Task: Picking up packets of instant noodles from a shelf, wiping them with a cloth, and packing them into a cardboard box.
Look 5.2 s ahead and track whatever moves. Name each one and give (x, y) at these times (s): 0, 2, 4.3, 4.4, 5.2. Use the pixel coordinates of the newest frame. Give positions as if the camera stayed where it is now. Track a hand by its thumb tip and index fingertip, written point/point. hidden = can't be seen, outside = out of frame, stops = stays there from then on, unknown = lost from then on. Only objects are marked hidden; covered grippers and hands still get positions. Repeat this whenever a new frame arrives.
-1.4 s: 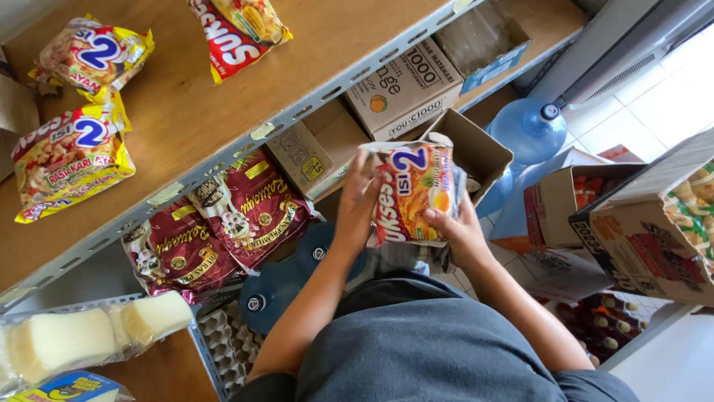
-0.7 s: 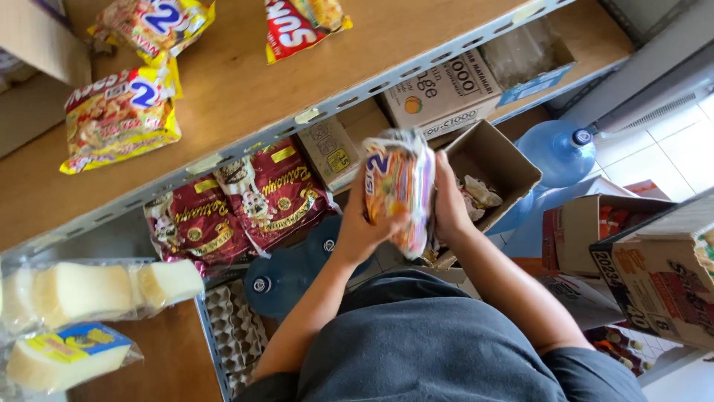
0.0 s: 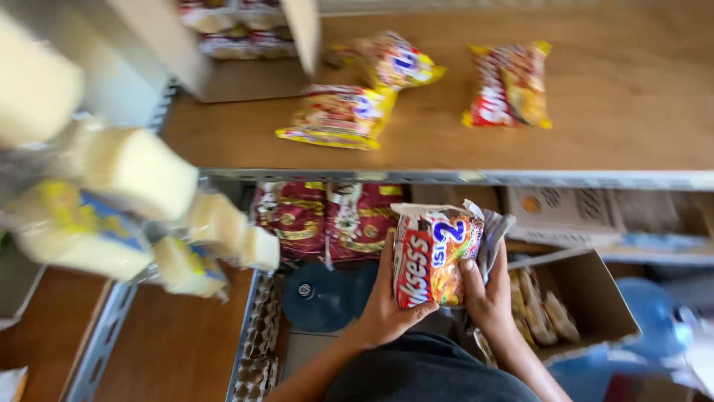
grey checked cloth: (493, 237) hidden (664, 365) (660, 382) (551, 345)
white and red noodle packet: (435, 257) outside hidden hidden hidden
white and red noodle packet: hidden hidden (587, 297) (587, 297) (570, 293)
left hand: (438, 310)/(398, 235) outside unknown

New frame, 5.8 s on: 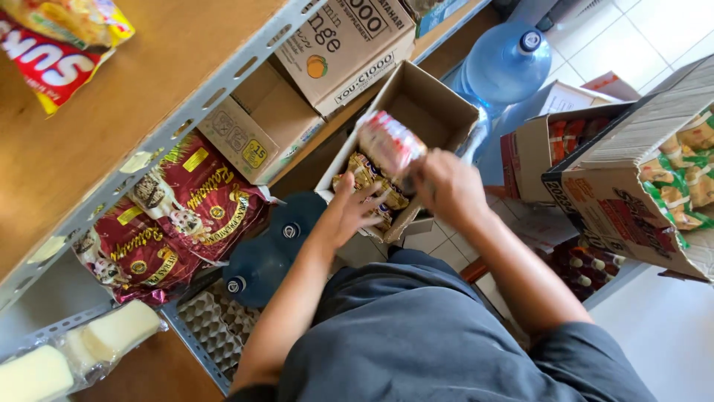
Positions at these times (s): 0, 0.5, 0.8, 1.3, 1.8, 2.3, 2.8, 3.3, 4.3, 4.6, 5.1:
grey checked cloth: (471, 145) (368, 232) (368, 235) (391, 233) (352, 243) (277, 288) (239, 314) (216, 294) (254, 292) (255, 277) (186, 243)
white and red noodle packet: (390, 143) (352, 235) (342, 254) (343, 276) (298, 294) (200, 332) (159, 348) (137, 345) (170, 323) (195, 313) (175, 308)
left hand: (347, 179)/(358, 170) (330, 207)/(349, 164) (332, 222)/(349, 203) (327, 255)/(328, 224) (295, 272)/(286, 248) (216, 300)/(209, 271) (188, 312)/(192, 283) (158, 309)/(163, 282) (172, 303)/(177, 284) (187, 281)/(205, 274) (157, 288)/(175, 258)
right hand: (416, 175)/(424, 172) (366, 247)/(367, 219) (353, 201)/(344, 181) (370, 245)/(371, 203) (343, 249)/(339, 223) (266, 305)/(260, 282) (225, 321)/(223, 308) (206, 294)/(206, 285) (233, 263)/(235, 260) (232, 248)/(235, 240) (198, 267)/(168, 246)

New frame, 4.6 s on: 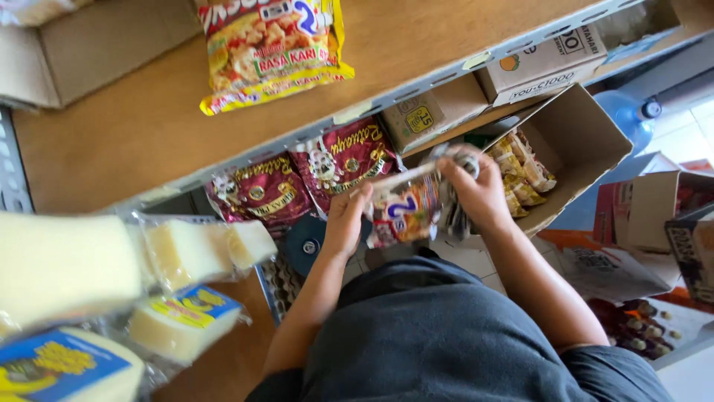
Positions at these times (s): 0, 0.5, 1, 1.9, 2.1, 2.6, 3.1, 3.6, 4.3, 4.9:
grey checked cloth: (455, 195) (416, 143) (462, 164) (425, 136) (411, 140) (433, 127) (425, 139) (385, 193) (393, 200) (398, 202)
white and red noodle packet: (402, 209) (402, 191) (410, 176) (425, 186) (417, 191) (430, 180) (418, 193) (372, 223) (335, 219) (365, 222)
left hand: (366, 189)/(380, 189) (371, 176)/(384, 158) (355, 168)/(375, 158) (367, 224)/(365, 208) (360, 231)/(356, 213) (366, 218)/(363, 200) (365, 231)/(364, 212) (370, 219)/(348, 201) (310, 226)/(314, 210) (319, 247)/(314, 219)
right hand: (447, 162)/(448, 158) (407, 171)/(404, 139) (469, 172)/(460, 153) (431, 177)/(416, 148) (423, 183)/(407, 152) (438, 176)/(428, 140) (425, 191)/(416, 150) (387, 202)/(378, 185) (415, 209)/(395, 206) (439, 233)/(381, 195)

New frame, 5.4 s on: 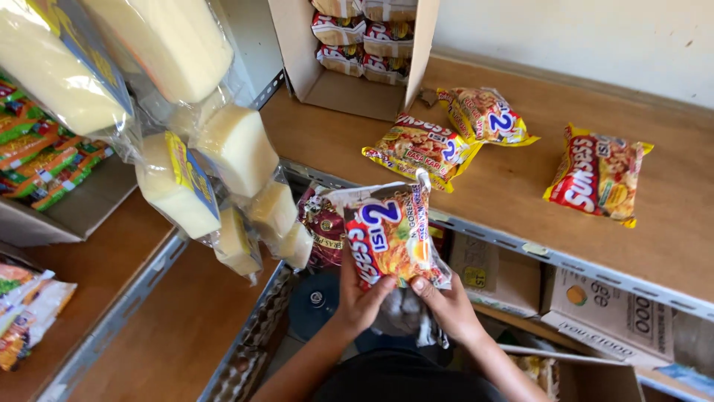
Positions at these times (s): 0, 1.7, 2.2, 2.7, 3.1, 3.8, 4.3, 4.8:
grey checked cloth: (411, 313) hidden hidden (539, 323) (525, 327) (575, 319) outside outside
white and red noodle packet: (390, 237) outside outside hidden hidden hidden hidden hidden
left hand: (390, 277)/(365, 231) outside outside outside outside (354, 192)/(358, 189) (443, 263)/(457, 254) (492, 322)/(503, 315)

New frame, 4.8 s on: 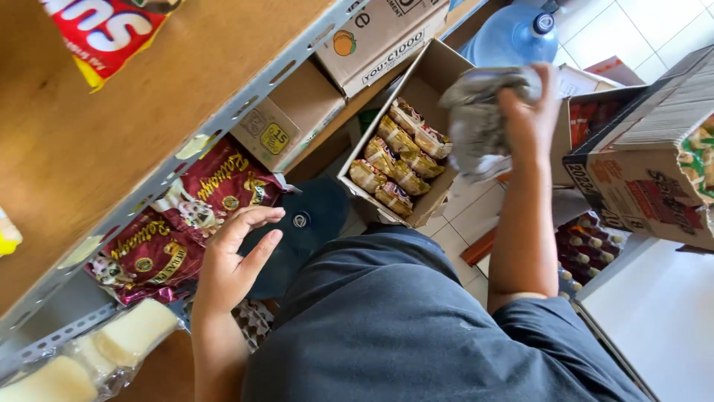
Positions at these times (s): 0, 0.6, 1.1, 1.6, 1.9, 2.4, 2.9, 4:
grey checked cloth: (485, 117) (461, 156) (447, 165) (443, 166) (447, 164) (480, 172) (387, 240) (401, 244)
white and red noodle packet: (433, 142) (433, 142) (435, 129) (429, 130) (433, 126) (359, 180) (333, 203) (373, 213)
left hand: (278, 233)/(277, 212) (268, 241)/(262, 221) (286, 224)/(281, 203) (281, 226)/(275, 204) (278, 230)/(273, 208) (304, 160)/(350, 148) (311, 223)/(292, 171) (324, 212)/(322, 186)
right hand: (507, 94)/(521, 70) (424, 133)/(431, 125) (436, 125)/(438, 116) (435, 140)/(442, 132) (446, 124)/(447, 123) (397, 227)/(378, 216) (372, 220)/(372, 205) (428, 188)/(418, 177)

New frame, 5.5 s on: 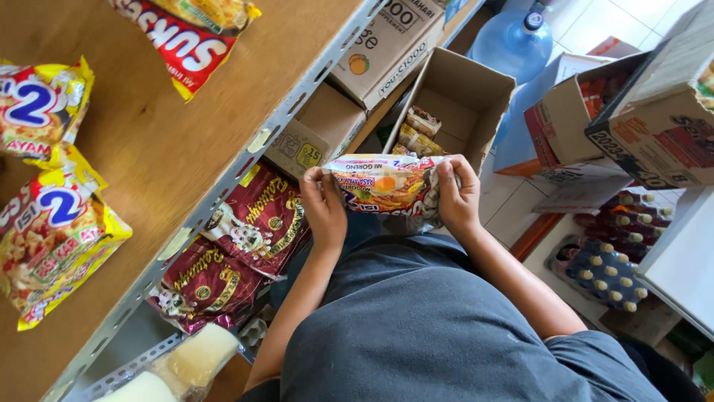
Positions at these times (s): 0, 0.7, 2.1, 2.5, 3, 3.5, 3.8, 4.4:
grey checked cloth: (422, 218) (422, 218) (427, 210) (424, 212) (417, 169) (400, 146) (408, 191) (419, 178)
white and red noodle packet: (385, 185) (393, 188) (400, 175) (394, 177) (358, 164) (371, 177) (371, 174) (370, 160)
left hand: (329, 175)/(330, 173) (347, 182)/(349, 173) (345, 179)/(349, 172) (346, 171)/(352, 147) (330, 169)/(338, 155) (341, 179)/(345, 158) (325, 173)/(340, 157) (342, 173)/(367, 159)
right hand: (441, 164)/(435, 169) (448, 153)/(436, 154) (458, 148)/(445, 150) (448, 151)/(436, 157) (431, 157)/(434, 132) (400, 129)/(395, 115) (422, 149)/(397, 151) (418, 197)/(411, 179)

